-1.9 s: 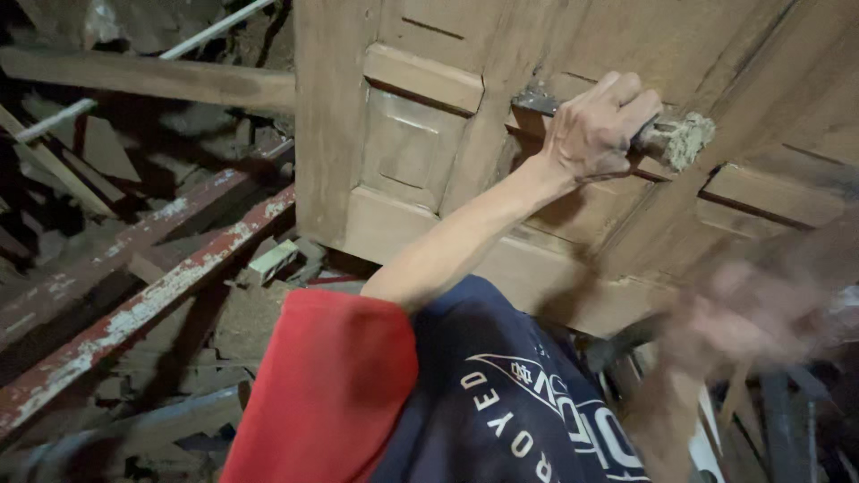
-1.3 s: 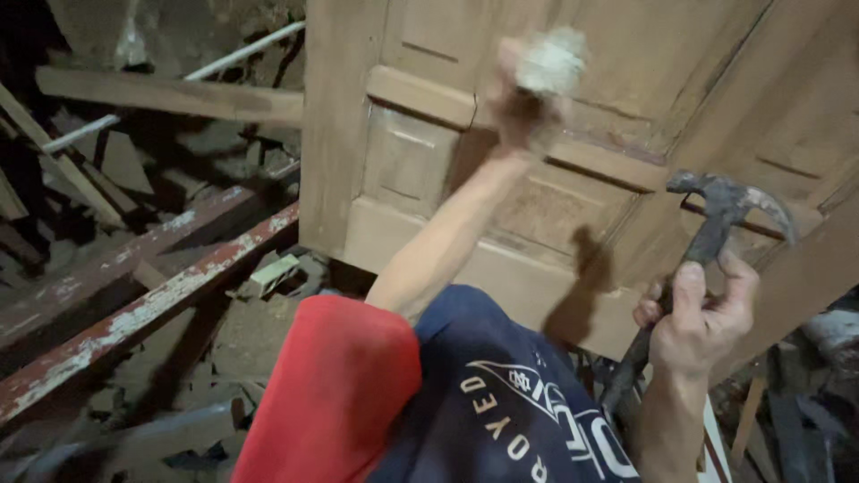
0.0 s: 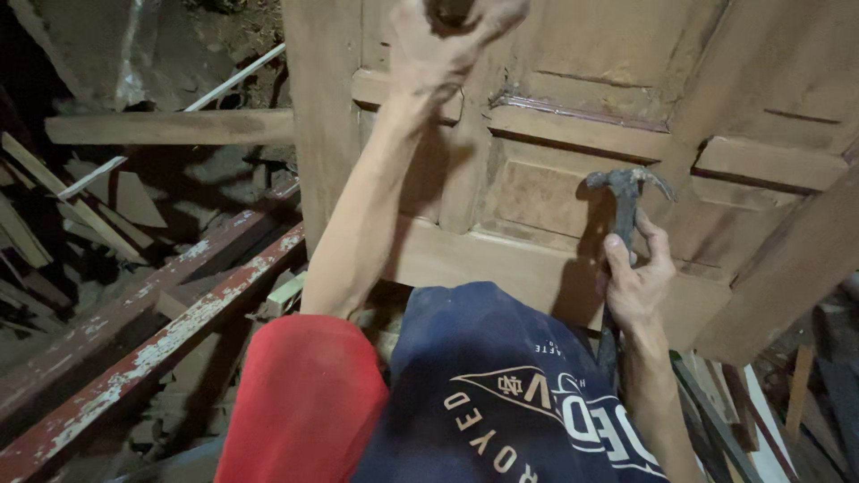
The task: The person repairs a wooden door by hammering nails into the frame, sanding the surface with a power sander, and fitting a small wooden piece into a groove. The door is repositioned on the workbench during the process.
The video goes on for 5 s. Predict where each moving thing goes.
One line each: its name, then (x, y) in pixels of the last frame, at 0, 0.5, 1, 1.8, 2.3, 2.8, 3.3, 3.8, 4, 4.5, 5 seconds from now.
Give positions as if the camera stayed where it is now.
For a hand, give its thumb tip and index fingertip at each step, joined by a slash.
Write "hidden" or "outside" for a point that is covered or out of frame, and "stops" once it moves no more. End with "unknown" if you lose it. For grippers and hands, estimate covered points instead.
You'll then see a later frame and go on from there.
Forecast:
chisel with frayed handle: (452, 13) (575, 11) (579, 10) outside (582, 1) (567, 1) (509, 48) (454, 93) (463, 32) (461, 116) (463, 116)
claw hammer: (620, 255) (658, 185) (798, 206) (755, 97) (803, 83) (780, 183) (713, 73) (592, 228) stops
left hand: (494, 35)/(466, 27) outside/(594, 15) outside/(626, 4) outside outside/(602, 9) outside/(597, 8) outside (494, 87)/(487, 50) (487, 33)/(473, 2) (490, 126)/(506, 98) (481, 106)/(495, 80)
right hand: (611, 237)/(631, 213) (643, 176)/(671, 147) (741, 106)/(750, 99) (698, 43)/(709, 45) (726, 71)/(736, 79) (694, 38)/(706, 53) (680, 4)/outside (581, 213)/(599, 191) (578, 217)/(598, 193) stops

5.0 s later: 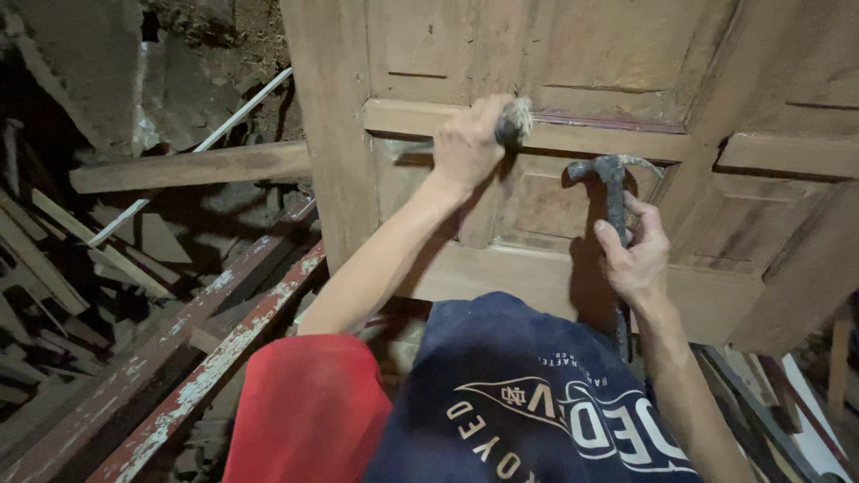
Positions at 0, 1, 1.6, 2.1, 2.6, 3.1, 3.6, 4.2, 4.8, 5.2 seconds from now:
chisel with frayed handle: (476, 137) (434, 110) (469, 141) (507, 212) (480, 181) (531, 190) (565, 185) (568, 181) (632, 315) (703, 470)
claw hammer: (617, 239) (572, 156) (571, 176) (640, 219) (620, 260) (697, 249) (732, 246) (725, 246) (672, 358) (719, 397)
left hand: (494, 125)/(506, 99) (459, 99)/(449, 76) (486, 144)/(494, 90) (536, 214)/(552, 145) (515, 170)/(522, 105) (569, 195)/(588, 136) (592, 185)/(625, 134) (597, 184)/(626, 135) (648, 306)/(690, 297) (702, 467)/outside
right hand: (601, 227)/(621, 200) (558, 155)/(562, 116) (552, 160)/(554, 116) (628, 201)/(651, 171) (609, 254)/(632, 229) (688, 238)/(724, 210) (728, 239)/(750, 227) (710, 232)/(734, 219) (674, 340)/(660, 341) (724, 398)/(710, 389)

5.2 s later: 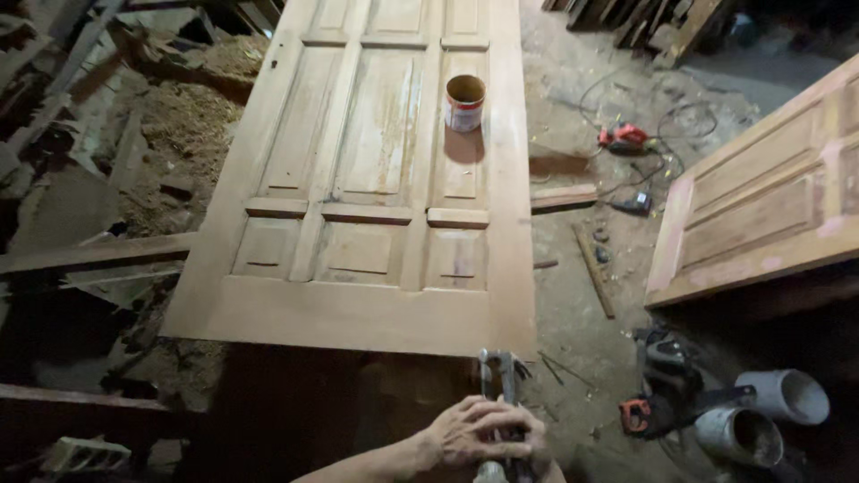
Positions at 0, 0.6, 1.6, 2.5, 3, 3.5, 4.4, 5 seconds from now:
chisel with frayed handle: (490, 443) hidden (645, 247) (627, 88) (617, 44) (608, 126) hidden hidden
claw hammer: (507, 409) (590, 428) (652, 230) (634, 71) (602, 47) (600, 130) (619, 147) outside
tin can of nails: (464, 103) (464, 103) (464, 103) (466, 100) (579, 53) (586, 120) (587, 155) (587, 155)
left hand: (493, 449)/(529, 454) (525, 378)/(534, 356) (541, 162)/(529, 167) (478, 94)/(455, 99) (578, 44)/(561, 43) (589, 95)/(585, 93) (591, 129)/(587, 133) outside
right hand: (511, 407)/(498, 403) (574, 430)/(575, 426) (631, 225)/(627, 226) (610, 82)/(613, 87) (591, 41)/(587, 43) (600, 118)/(601, 121) (608, 143)/(623, 143) outside

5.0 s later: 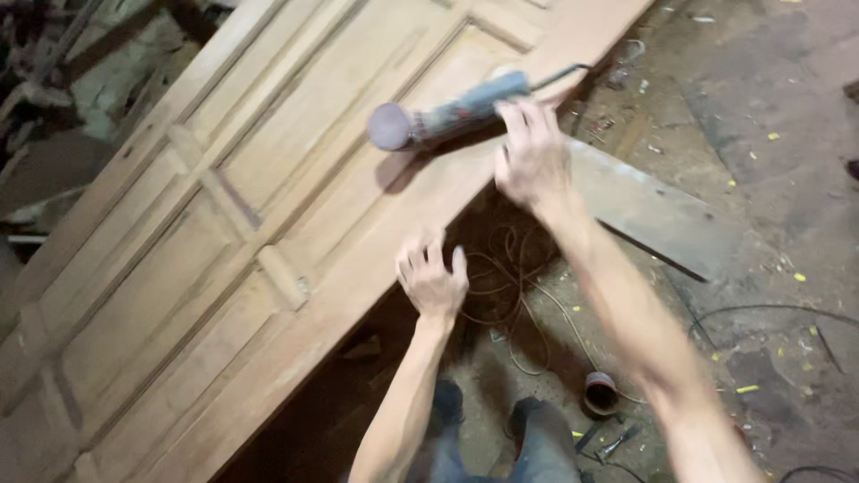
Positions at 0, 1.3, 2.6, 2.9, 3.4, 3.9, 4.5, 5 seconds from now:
corded angle grinder sander: (454, 115) (259, 377) (59, 393) (40, 342) (70, 382) (68, 316) (229, 169) (243, 162)
left hand: (460, 249)/(438, 228) (317, 422)/(282, 400) (83, 440)/(65, 447) (103, 422)/(86, 429) (97, 431)/(82, 435) (90, 432)/(87, 433) (219, 305)/(199, 301) (214, 281)/(188, 273)
right hand: (502, 143)/(503, 103) (227, 400)/(240, 377) (57, 429)/(64, 400) (39, 383)/(48, 358) (54, 384)/(65, 361) (47, 333)/(62, 314) (206, 180)/(209, 163) (220, 180)/(235, 163)

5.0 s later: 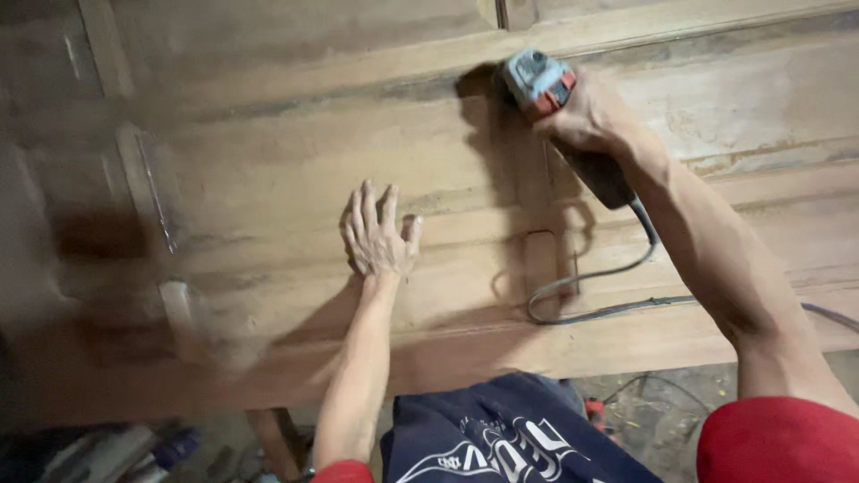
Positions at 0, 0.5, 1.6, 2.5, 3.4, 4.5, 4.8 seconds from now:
corded angle grinder sander: (570, 126) (578, 265) (528, 243) (260, 290) (178, 251) (255, 259) (264, 254)
left hand: (418, 219)/(391, 187) (412, 223)/(386, 190) (404, 220)/(379, 201) (245, 324)/(205, 326) (191, 298)/(150, 308) (208, 285)/(159, 285) (225, 279)/(183, 271)
right hand: (532, 130)/(553, 110) (560, 274)/(567, 230) (500, 241)/(505, 221) (254, 309)/(243, 277) (159, 266)/(173, 243) (233, 265)/(247, 243) (241, 260)/(248, 238)

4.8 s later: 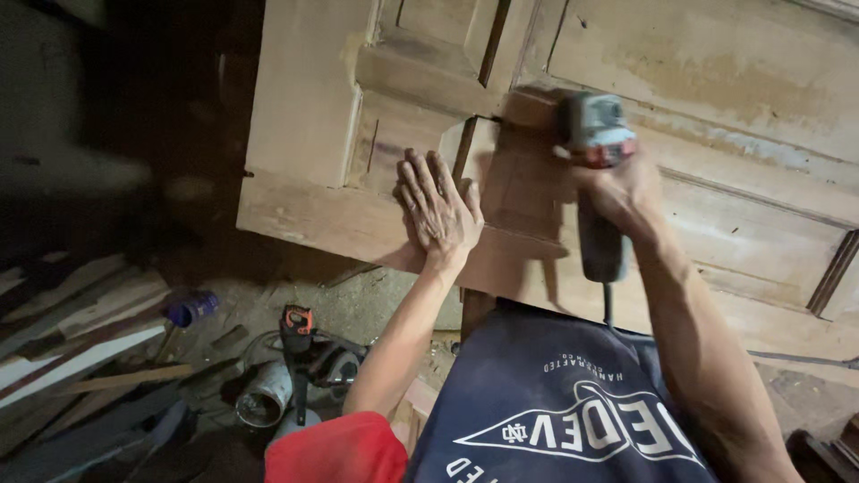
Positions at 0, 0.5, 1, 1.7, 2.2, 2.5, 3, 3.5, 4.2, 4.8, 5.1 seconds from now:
corded angle grinder sander: (600, 181) (519, 165) (748, 248) (818, 254) outside outside (794, 242) outside outside outside outside
left hand: (472, 185)/(431, 156) (477, 187)/(431, 161) (466, 184)/(428, 158) (706, 282)/(698, 232) (799, 289)/(782, 243) (803, 278)/(781, 232) (721, 234)/(705, 207) (799, 227)/(794, 189) (832, 181)/(827, 144) outside/(854, 137) (858, 201)/(838, 140)
right hand: (564, 176)/(574, 154) (492, 159)/(531, 128) (723, 223)/(741, 211) (793, 243)/(816, 231) outside outside (780, 238)/(800, 215) outside outside outside outside

